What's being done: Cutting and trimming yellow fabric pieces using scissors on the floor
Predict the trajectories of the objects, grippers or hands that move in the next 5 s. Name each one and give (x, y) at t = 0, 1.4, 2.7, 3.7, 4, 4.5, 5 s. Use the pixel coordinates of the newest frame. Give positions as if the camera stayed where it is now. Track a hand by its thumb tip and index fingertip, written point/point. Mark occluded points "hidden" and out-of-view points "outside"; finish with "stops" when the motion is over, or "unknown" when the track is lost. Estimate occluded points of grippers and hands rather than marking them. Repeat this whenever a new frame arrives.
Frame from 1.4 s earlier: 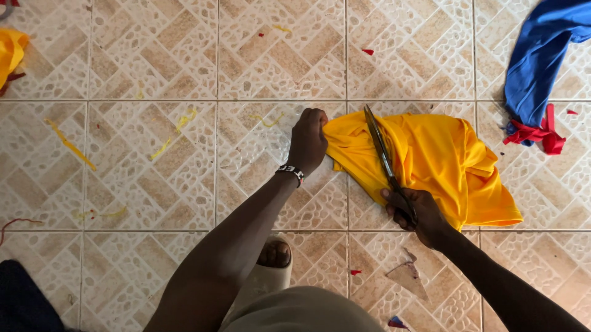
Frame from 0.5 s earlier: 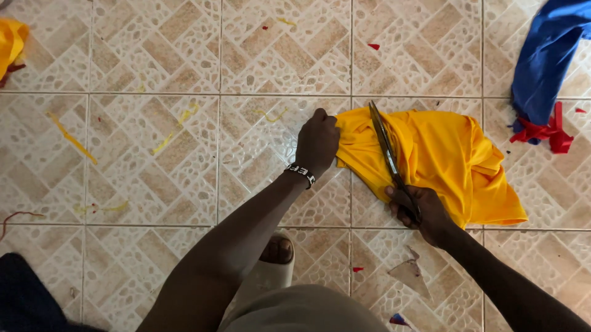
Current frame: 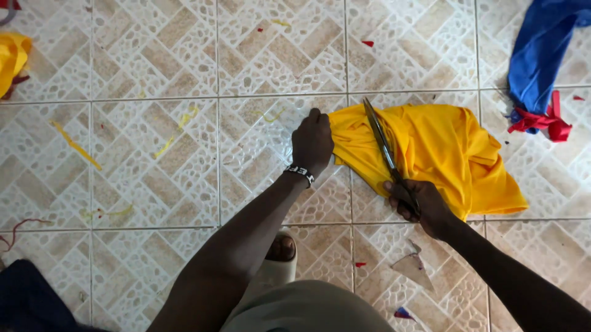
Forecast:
yellow polo shirt: (432, 157) (422, 156) (419, 154) (412, 166) (433, 164) (420, 143) (419, 139)
large black-handled scissors: (391, 166) (356, 173) (352, 174) (410, 98) (541, 96) (468, 186) (450, 131)
left hand: (327, 125)/(325, 125) (321, 119)/(321, 120) (311, 116)/(315, 116) (329, 129)/(309, 122) (343, 133)/(346, 122) (336, 101)/(348, 86) (375, 144)/(380, 126)
right hand: (386, 186)/(393, 197) (364, 183)/(363, 204) (371, 176)/(366, 205) (394, 140)/(419, 146) (517, 149)/(531, 146) (456, 223)/(474, 228) (431, 167)/(444, 168)

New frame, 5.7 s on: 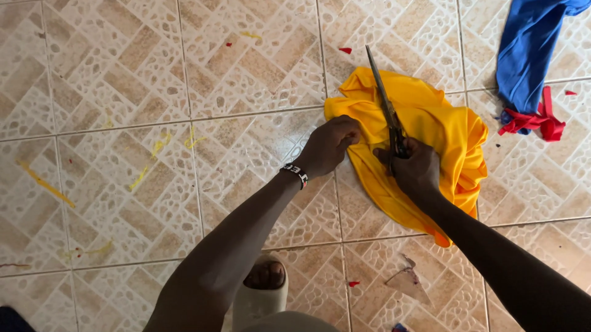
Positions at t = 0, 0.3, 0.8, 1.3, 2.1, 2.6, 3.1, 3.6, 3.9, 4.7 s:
yellow polo shirt: (411, 143) (412, 146) (413, 156) (415, 165) (413, 166) (415, 167) (415, 167) (414, 171) (414, 170) (409, 166)
large black-handled scissors: (392, 120) (391, 121) (404, 191) (392, 227) (378, 228) (388, 227) (387, 224) (376, 223) (370, 213) (358, 188)
left hand: (357, 138)/(363, 138) (360, 149)/(364, 148) (357, 147)/(358, 146) (351, 152)/(355, 153) (340, 159)/(346, 164) (326, 141)/(333, 130) (342, 149)/(350, 147) (335, 151)/(338, 149) (333, 147)/(336, 146) (334, 142)/(335, 143)
right hand: (389, 146)/(390, 162) (388, 148)/(391, 162) (418, 218)/(411, 229) (407, 249)/(408, 260) (398, 244)/(393, 261) (402, 244)/(401, 266) (401, 240)/(403, 261) (389, 238)/(392, 258) (382, 223)/(377, 245) (360, 203)/(368, 226)

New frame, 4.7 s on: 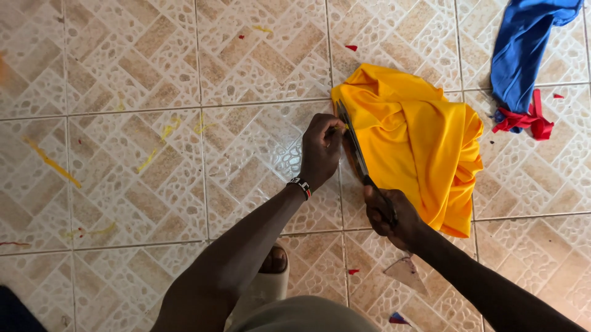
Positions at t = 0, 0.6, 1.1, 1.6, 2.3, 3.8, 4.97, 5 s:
yellow polo shirt: (414, 146) (406, 142) (416, 146) (446, 176) (448, 190) (484, 174) (474, 156) (471, 154)
large black-handled scissors: (363, 172) (434, 146) (454, 153) (527, 187) (558, 192) (547, 115) (406, 188) (402, 187)
left hand: (342, 126)/(343, 127) (339, 118)/(327, 85) (436, 250)/(442, 245) (391, 110)/(379, 107) (338, 128)/(340, 113) (408, 102)/(386, 121) (340, 94)/(341, 89) (336, 95)/(338, 88)
right hand: (364, 185)/(372, 208) (417, 180)/(428, 185) (423, 191)/(446, 197) (513, 235)/(522, 234) (539, 235)/(557, 230) (536, 162)/(565, 145) (394, 217)/(412, 228) (391, 217)/(409, 228)

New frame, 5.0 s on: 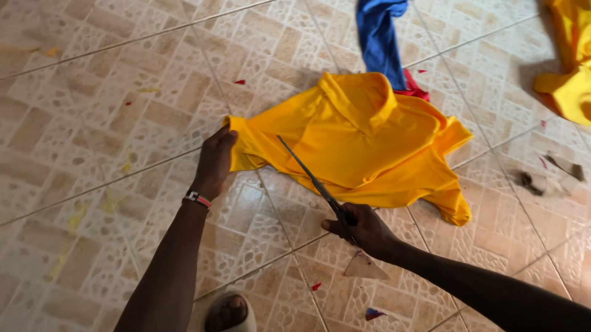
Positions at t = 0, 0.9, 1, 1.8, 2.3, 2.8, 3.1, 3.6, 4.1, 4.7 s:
yellow polo shirt: (363, 145) (338, 151) (338, 153) (315, 157) stops
large black-handled scissors: (323, 192) (280, 197) (278, 197) (279, 199) (281, 199) (280, 200) (281, 201) (276, 206) (275, 208) (269, 210)
left hand: (235, 131)/(237, 123) (237, 169)/(225, 153) (242, 175)/(224, 157) (217, 174)/(207, 157) (218, 170)/(218, 164) (222, 173)/(221, 170) (215, 168)/(216, 165) (210, 167)/(212, 166) (218, 174)/(216, 169) (213, 175)/(213, 171)
right hand: (323, 223)/(343, 227) (294, 212)/(295, 226) (292, 213)/(293, 227) (287, 220)/(287, 226) (289, 220)/(288, 226) (288, 221)/(290, 227) (294, 220)/(298, 228) (291, 218)/(302, 227) (290, 218)/(300, 229) (289, 207)/(294, 232)

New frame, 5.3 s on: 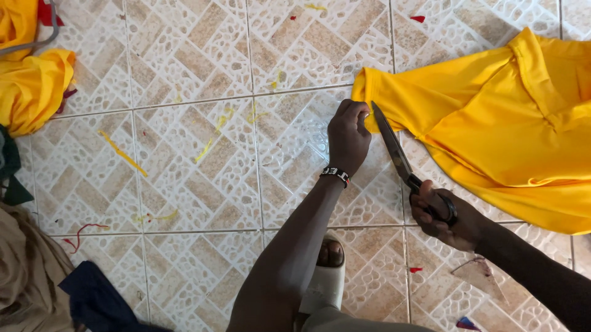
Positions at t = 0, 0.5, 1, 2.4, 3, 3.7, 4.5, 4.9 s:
large black-handled scissors: (406, 173) (415, 178) (418, 180) (409, 183) (404, 181) (440, 158) (431, 88) (410, 85)
left hand: (360, 114)/(369, 113) (366, 125)/(370, 112) (361, 122)/(368, 116) (359, 118)/(363, 118) (368, 116)/(368, 121) (281, 107)/(244, 99) (375, 121)/(355, 114) (384, 132)/(382, 121)
right hand: (424, 184)/(427, 207) (437, 191)/(434, 212) (438, 194)/(435, 215) (438, 193)/(430, 220) (422, 183)/(418, 216) (442, 178)/(449, 198) (390, 124)/(409, 126) (379, 125)/(400, 127)

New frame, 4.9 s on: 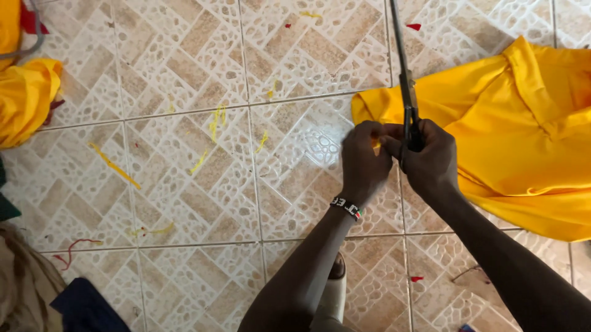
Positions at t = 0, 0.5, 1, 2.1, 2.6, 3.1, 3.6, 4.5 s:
yellow polo shirt: (508, 143) (521, 144) (525, 145) (521, 147) (519, 147) (522, 146) (522, 149) (527, 147)
large black-handled scissors: (409, 97) (442, 98) (448, 92) (461, 87) (468, 86) (460, 86) (467, 87) (466, 88)
left hand: (383, 143)/(381, 132) (395, 146)/(413, 112) (408, 122)/(410, 124) (412, 129)/(415, 134) (389, 115)/(394, 115) (421, 131)/(419, 125) (338, 79)/(340, 83) (354, 99)/(352, 109)
right hand: (378, 137)/(400, 139) (419, 145)/(426, 139) (423, 133)/(434, 129) (432, 130)/(445, 133) (436, 127)/(451, 132) (428, 129)/(445, 134) (436, 130)/(451, 132) (439, 133)/(453, 134)

